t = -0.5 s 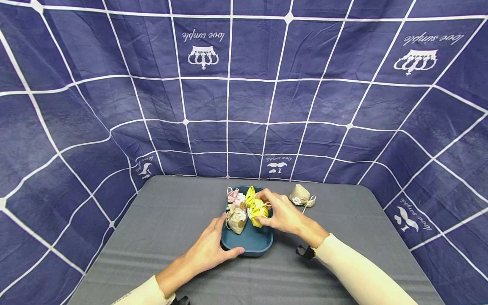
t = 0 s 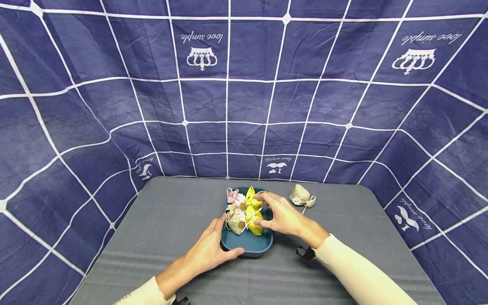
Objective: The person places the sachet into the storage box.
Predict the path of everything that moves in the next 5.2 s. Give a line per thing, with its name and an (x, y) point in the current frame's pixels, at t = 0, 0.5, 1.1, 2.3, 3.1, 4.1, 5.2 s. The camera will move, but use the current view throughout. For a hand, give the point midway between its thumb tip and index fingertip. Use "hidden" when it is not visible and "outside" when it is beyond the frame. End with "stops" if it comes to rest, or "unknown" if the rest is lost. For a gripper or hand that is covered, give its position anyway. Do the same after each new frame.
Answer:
right hand: (251, 212) (262, 208) (281, 200) (297, 198) (299, 195) (301, 196) (294, 196)

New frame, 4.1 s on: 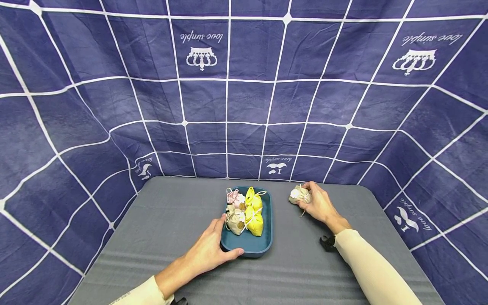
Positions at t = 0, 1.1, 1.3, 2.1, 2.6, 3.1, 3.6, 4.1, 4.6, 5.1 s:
beige fabric sachet: (299, 196) (296, 196) (294, 196) (285, 199) (274, 202) (261, 210) (249, 219) (241, 224) (237, 229) (232, 237)
right hand: (300, 197) (294, 196) (293, 197) (284, 198) (272, 202) (260, 211) (247, 220) (239, 225) (233, 229) (233, 228)

